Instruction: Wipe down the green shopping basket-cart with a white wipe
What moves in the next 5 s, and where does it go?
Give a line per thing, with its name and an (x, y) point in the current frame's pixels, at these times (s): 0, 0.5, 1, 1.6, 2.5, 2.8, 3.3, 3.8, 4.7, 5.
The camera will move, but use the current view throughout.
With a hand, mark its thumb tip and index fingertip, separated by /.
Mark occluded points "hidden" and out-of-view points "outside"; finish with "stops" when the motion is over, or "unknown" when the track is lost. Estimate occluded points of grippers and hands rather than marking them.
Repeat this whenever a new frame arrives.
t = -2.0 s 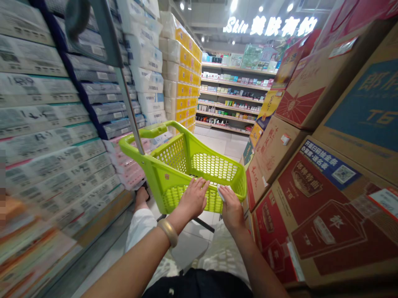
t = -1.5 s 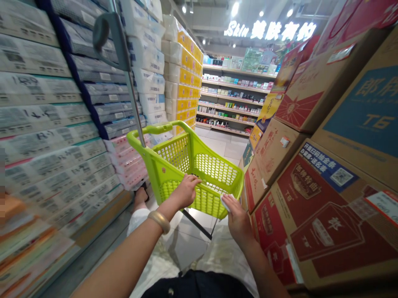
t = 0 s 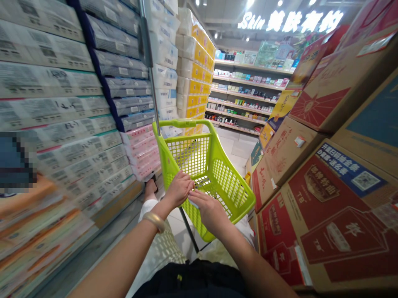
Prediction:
white wipe: (192, 200) (197, 207) (205, 222) (206, 221) (192, 200) (206, 222) (198, 210) (190, 199) (205, 220) (194, 204)
right hand: (201, 205)/(185, 198) (207, 216)/(190, 208) (216, 229)/(197, 220) (218, 231)/(199, 223) (200, 206)/(185, 199) (218, 232)/(200, 224) (208, 219)/(191, 211) (198, 204)/(183, 196) (215, 233)/(197, 224) (203, 213)/(187, 207)

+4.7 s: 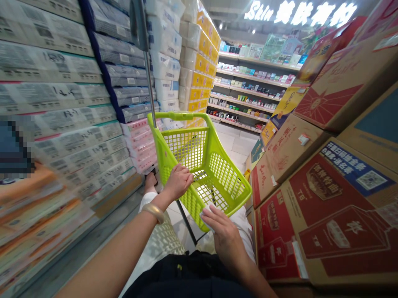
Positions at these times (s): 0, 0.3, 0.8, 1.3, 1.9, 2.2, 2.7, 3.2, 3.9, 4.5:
white wipe: (206, 214) (195, 198) (205, 217) (207, 213) (213, 201) (219, 202) (214, 202) (211, 204) (210, 203) (223, 201)
left hand: (193, 176)/(192, 185) (193, 176)/(191, 185) (193, 175)/(190, 184) (195, 178)/(198, 178) (205, 188)/(208, 193) (205, 189)/(210, 186) (202, 192)/(209, 188) (198, 196)/(206, 197) stops
right hand: (215, 227)/(198, 218) (203, 207)/(188, 200) (216, 226)/(200, 221) (219, 221)/(203, 214) (218, 212)/(205, 201) (221, 213)/(208, 200) (222, 213)/(210, 201) (221, 215)/(207, 204) (220, 215)/(206, 203) (227, 209)/(216, 197)

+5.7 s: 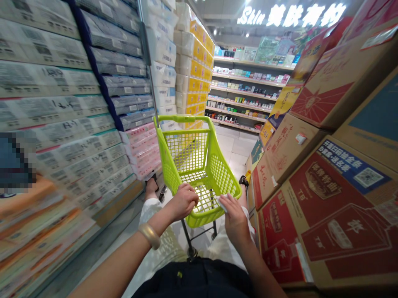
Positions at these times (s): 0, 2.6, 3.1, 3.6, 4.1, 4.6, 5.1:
white wipe: (223, 203) (210, 208) (207, 207) (224, 200) (218, 204) (211, 207) (221, 204)
right hand: (228, 211)/(217, 199) (218, 219)/(206, 205) (218, 218)/(206, 205) (223, 214)/(213, 200) (222, 216)/(211, 204) (220, 217)/(208, 206) (225, 215)/(215, 202)

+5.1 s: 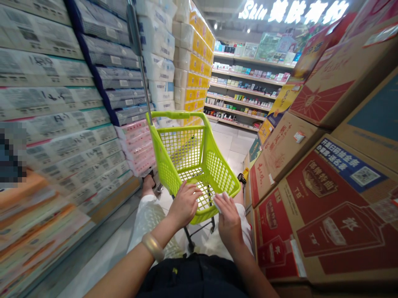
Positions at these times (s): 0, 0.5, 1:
white wipe: (218, 201) (228, 199) (214, 203)

